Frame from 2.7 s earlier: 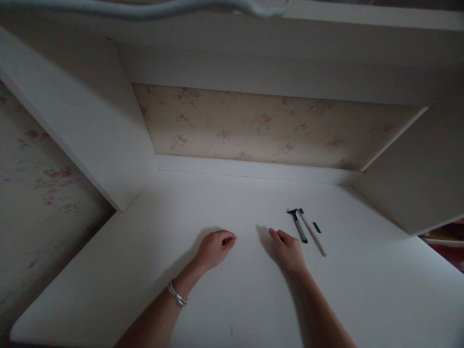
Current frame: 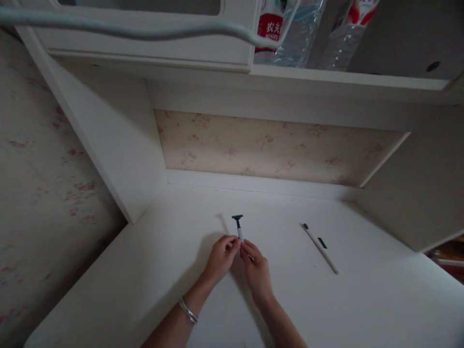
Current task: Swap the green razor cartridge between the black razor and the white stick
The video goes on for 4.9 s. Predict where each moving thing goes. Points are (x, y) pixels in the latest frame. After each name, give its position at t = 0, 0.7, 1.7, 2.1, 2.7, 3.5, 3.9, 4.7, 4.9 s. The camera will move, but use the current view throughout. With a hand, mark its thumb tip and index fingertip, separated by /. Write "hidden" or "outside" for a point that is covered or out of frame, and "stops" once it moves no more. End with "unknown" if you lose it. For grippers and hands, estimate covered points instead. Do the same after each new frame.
black and silver razor handle: (240, 233) (223, 232) (184, 216) (186, 219) stops
white toothbrush-like stick: (320, 248) (320, 248) (304, 236) (269, 240) (252, 241) (215, 223) (198, 220) stops
green razor cartridge: (323, 243) (323, 243) (323, 243) (323, 243) (323, 243) (323, 243) (323, 243) (294, 228) (248, 223)
green razor cartridge: (237, 217) (217, 213) (187, 207) (193, 208) stops
left hand: (240, 240)/(242, 240) (228, 231)/(227, 240) (185, 222)/(182, 224) (192, 222)/(189, 222) (242, 263)/(243, 261) (211, 238)/(210, 241) (195, 232)/(193, 236) stops
right hand: (241, 249)/(237, 242) (252, 250)/(251, 246) (308, 245)/(307, 252) (270, 249)/(273, 260) (245, 251)/(245, 256) (289, 238)/(285, 237) (331, 250)/(323, 239) (292, 232)/(290, 229) (248, 229)/(247, 222)

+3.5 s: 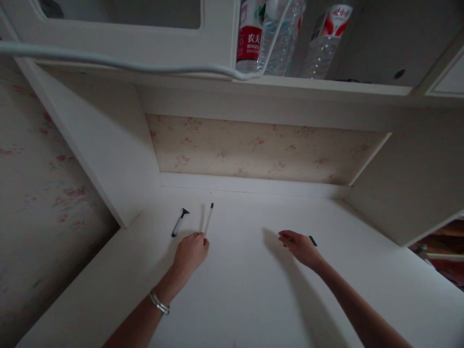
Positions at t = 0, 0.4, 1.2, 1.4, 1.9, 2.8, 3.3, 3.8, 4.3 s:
white toothbrush-like stick: (207, 225) (192, 222) stops
green razor cartridge: (313, 241) (313, 241) (285, 227) (240, 224) (197, 219) stops
left hand: (205, 240)/(204, 243) (189, 234)/(187, 239) (189, 233)/(187, 234) (188, 235)/(186, 235) (181, 239)/(180, 243) (228, 263)/(227, 269) (233, 269)/(231, 270) stops
right hand: (281, 238)/(277, 237) (323, 248)/(315, 238) (285, 231)/(283, 229) (241, 230)/(240, 223) (195, 226)/(200, 220) (247, 248)/(248, 260) (249, 251)/(251, 264) stops

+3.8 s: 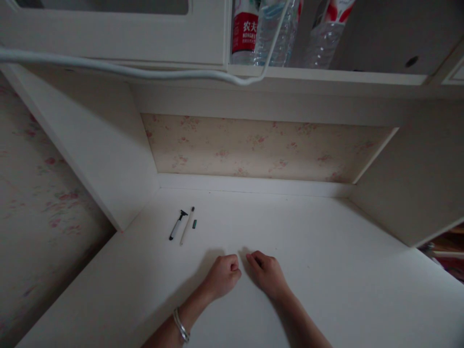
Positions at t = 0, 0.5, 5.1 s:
left hand: (234, 273)/(231, 273) (234, 274)/(231, 273) (194, 293)/(183, 329)

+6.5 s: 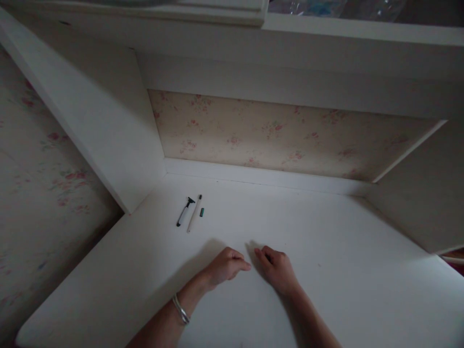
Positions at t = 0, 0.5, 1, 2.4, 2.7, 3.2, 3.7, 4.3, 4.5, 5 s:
black and silver razor handle: (183, 213) (183, 213) (183, 213) (183, 213) (183, 213) (184, 208) (186, 202) (254, 238) (258, 247) (268, 260)
green razor cartridge: (191, 200) (191, 200) (191, 200) (191, 200) (191, 200) (191, 200) (189, 192) (257, 215) (262, 224) (258, 233)
left hand: (251, 268)/(234, 270) (251, 267)/(235, 270) (251, 268)/(235, 271) (248, 263)/(232, 268) (213, 228)/(203, 237) (187, 212)/(179, 213) (188, 208)/(186, 212) (253, 237)/(254, 246) (258, 246)/(251, 260) (248, 242)/(253, 236)
right hand: (257, 249)/(264, 265) (257, 249)/(263, 264) (257, 249)/(262, 263) (257, 250)/(262, 265) (262, 250)/(266, 267) (257, 252)/(261, 267) (254, 253)/(258, 268) (265, 229)/(251, 234) (262, 230)/(250, 236) (265, 238)/(257, 249)

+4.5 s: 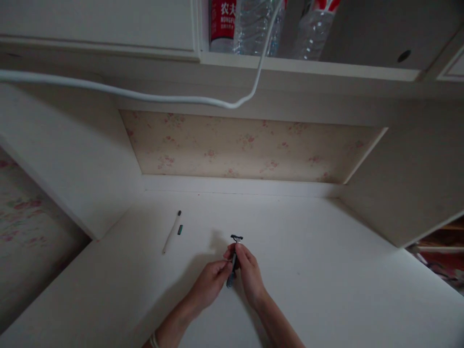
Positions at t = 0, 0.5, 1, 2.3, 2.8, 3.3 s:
black and silver razor handle: (233, 263) (241, 276) (236, 285) (241, 269) (239, 245) (234, 239)
green razor cartridge: (237, 237) (232, 248) (226, 254) (216, 246) (222, 259) (217, 257)
left hand: (234, 261)/(229, 277) (223, 258)/(232, 251) (220, 259)/(229, 251) (213, 251)/(220, 244) (226, 270)/(221, 252) (222, 264)/(215, 251)
right hand: (238, 243)/(228, 251) (239, 252)/(233, 265) (231, 261)/(228, 277) (241, 250)/(231, 257) (239, 247)/(236, 241) (235, 241)/(232, 240)

